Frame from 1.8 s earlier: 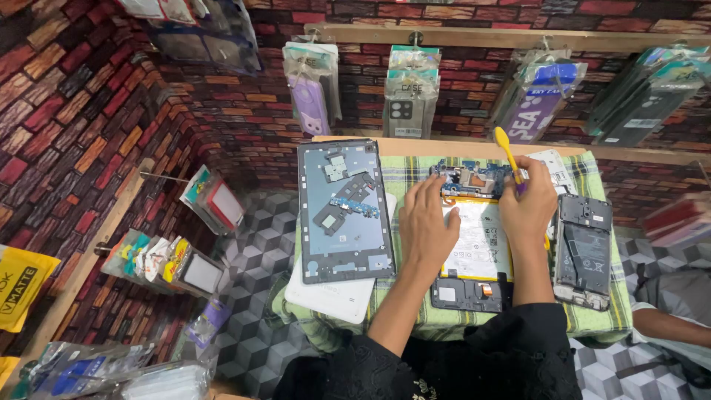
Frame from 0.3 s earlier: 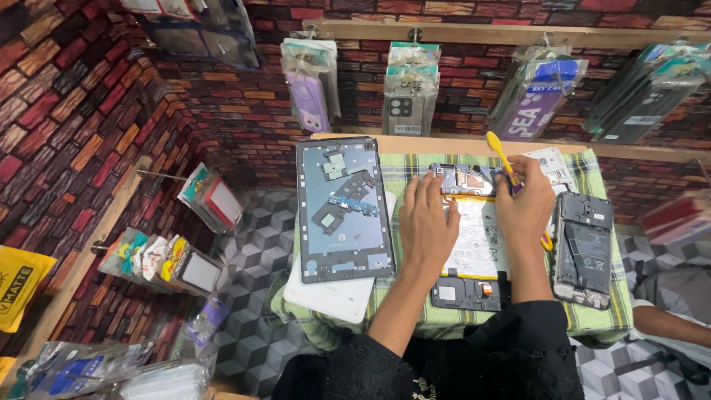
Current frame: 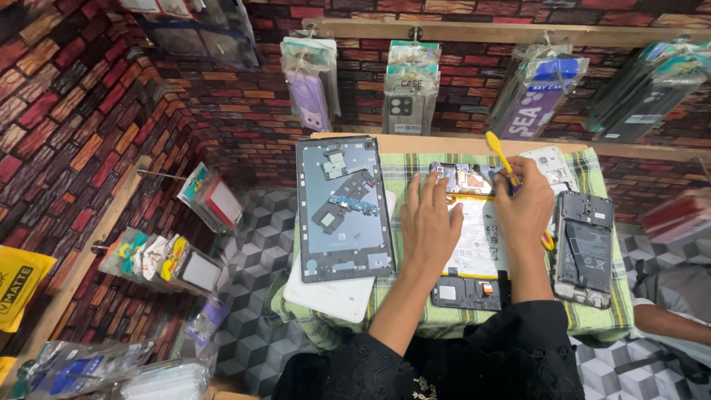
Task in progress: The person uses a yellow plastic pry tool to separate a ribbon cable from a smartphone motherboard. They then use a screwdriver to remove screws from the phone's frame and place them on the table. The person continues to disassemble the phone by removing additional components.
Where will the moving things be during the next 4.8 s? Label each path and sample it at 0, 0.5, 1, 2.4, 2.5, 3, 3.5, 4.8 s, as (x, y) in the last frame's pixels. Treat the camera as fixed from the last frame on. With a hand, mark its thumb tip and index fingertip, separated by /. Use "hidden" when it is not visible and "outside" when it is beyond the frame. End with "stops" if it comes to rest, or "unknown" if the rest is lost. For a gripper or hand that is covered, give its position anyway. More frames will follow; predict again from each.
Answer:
yellow and purple toothbrush: (517, 188) (508, 194) (499, 201) (530, 229) (536, 224) (552, 211) (537, 192) (538, 202)
left hand: (460, 208)/(442, 180) (472, 212)/(457, 181) (471, 211)/(437, 163) (475, 209)/(439, 171) (473, 211)/(440, 172) (475, 211)/(439, 172) stops
right hand: (499, 176)/(511, 164) (490, 181)/(488, 163) (484, 190)/(482, 168) (516, 218)/(513, 194) (518, 214)/(517, 195) (533, 197)/(534, 185) (533, 184)/(535, 166) (495, 169)/(493, 157)

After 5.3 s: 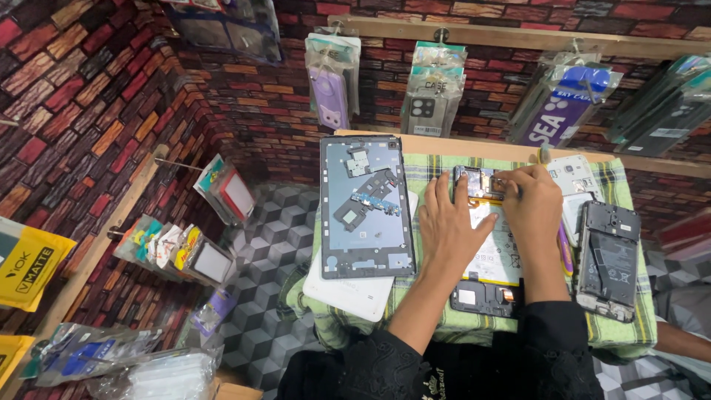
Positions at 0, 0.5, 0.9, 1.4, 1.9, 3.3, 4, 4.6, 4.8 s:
left hand: (494, 219)/(461, 177) (491, 220)/(461, 177) (492, 218)/(461, 176) (490, 217)/(459, 175) (492, 217)/(461, 176) (492, 217)/(461, 175) (486, 220)/(486, 192) stops
right hand: (510, 183)/(501, 173) (501, 187)/(500, 180) (500, 184)/(496, 180) (508, 180)/(500, 171) (506, 184)/(498, 174) (504, 209)/(498, 194) (495, 215)/(492, 202) (517, 215)/(501, 198) (505, 211)/(498, 199)

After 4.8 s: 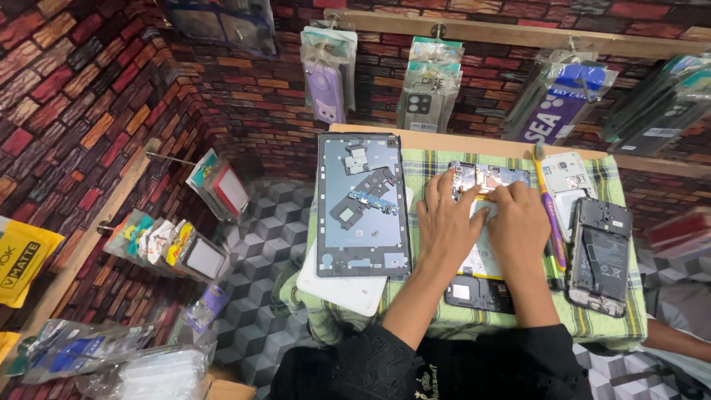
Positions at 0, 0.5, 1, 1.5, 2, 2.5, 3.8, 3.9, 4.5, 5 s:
left hand: (485, 213)/(476, 187) (478, 207)/(463, 181) (480, 208)/(455, 174) (479, 207)/(454, 174) (457, 204)/(449, 173) (452, 201)/(444, 169) (453, 202)/(446, 170) (453, 203)/(446, 170) (456, 206)/(447, 171) (455, 208)/(449, 176)
right hand: (499, 208)/(492, 196) (513, 200)/(499, 192) (502, 205)/(485, 192) (489, 204)/(483, 196) (509, 199)/(492, 187) (489, 202)/(467, 189) (485, 203)/(471, 186) (486, 201)/(470, 188) (470, 204)/(463, 194) (482, 201)/(466, 192)

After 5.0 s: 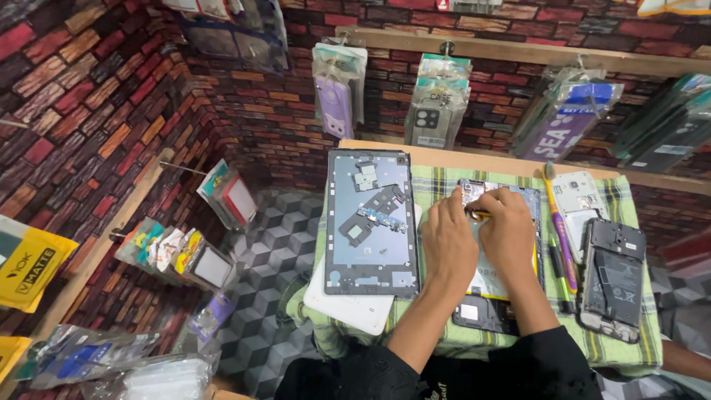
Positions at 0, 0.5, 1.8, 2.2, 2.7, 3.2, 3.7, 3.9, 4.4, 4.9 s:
left hand: (463, 222)/(456, 190) (460, 225)/(464, 200) (463, 222)/(461, 208) (457, 224)/(461, 200) (458, 220)/(459, 201) (457, 220)/(454, 193) (465, 227)/(443, 183) (461, 224)/(445, 180) (459, 221)/(444, 183) (459, 225)/(461, 195)
right hand: (490, 216)/(474, 206) (506, 214)/(488, 198) (500, 213)/(482, 198) (505, 210)/(488, 195) (503, 210)/(485, 195) (493, 214)/(471, 200) (479, 222)/(468, 210) (480, 221)/(467, 208) (491, 217)/(475, 206) (497, 217)/(481, 198)

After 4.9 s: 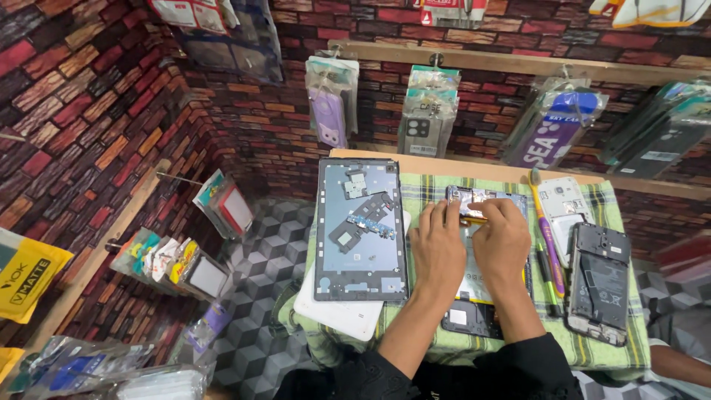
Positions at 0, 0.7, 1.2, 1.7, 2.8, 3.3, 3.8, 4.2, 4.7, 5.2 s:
small blue circuit board: (371, 227) (371, 227) (371, 227) (371, 227) (497, 269) (501, 315) (506, 307) (508, 243) (518, 303) (493, 323)
left hand: (453, 232)/(453, 202) (453, 228)/(453, 214) (451, 232)/(453, 206) (456, 232)/(453, 207) (451, 222)/(448, 203) (449, 219)/(446, 201) (447, 217)/(445, 200) (488, 228)/(478, 215) (487, 224)/(481, 224) (480, 222)/(476, 224)
right hand: (489, 224)/(473, 205) (491, 219)/(474, 205) (492, 221)/(476, 205) (414, 223)/(408, 205) (507, 286)/(509, 271) (522, 328)/(516, 313) (522, 321)/(519, 305) (517, 259)/(523, 239) (531, 316)/(533, 298) (512, 341)/(508, 325)

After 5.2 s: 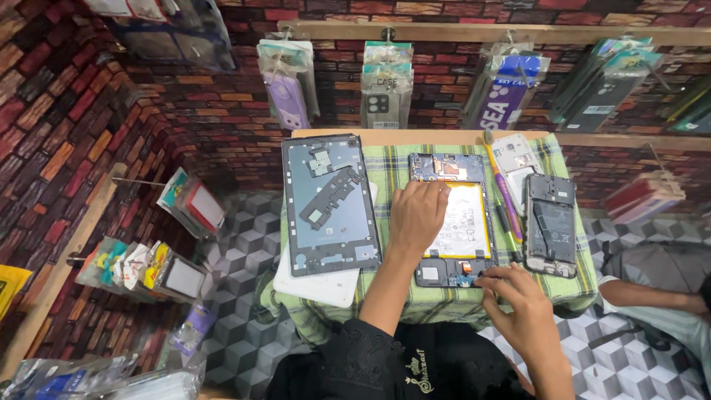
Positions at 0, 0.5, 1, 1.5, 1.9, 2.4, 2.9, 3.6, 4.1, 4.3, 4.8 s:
small blue circuit board: (468, 281) (466, 281) (464, 282) (469, 282) (470, 282) (472, 281) (474, 282) (478, 281) (482, 284) (482, 282) (473, 281)
right hand: (486, 294)/(481, 280) (480, 297)/(475, 282) (480, 298)/(475, 286) (497, 291)/(491, 277) (504, 295)/(491, 277) (482, 297)/(466, 277) (481, 297)/(464, 277) (480, 307)/(461, 277) (477, 314)/(455, 283) (468, 307)/(454, 279) (498, 295)/(484, 275)

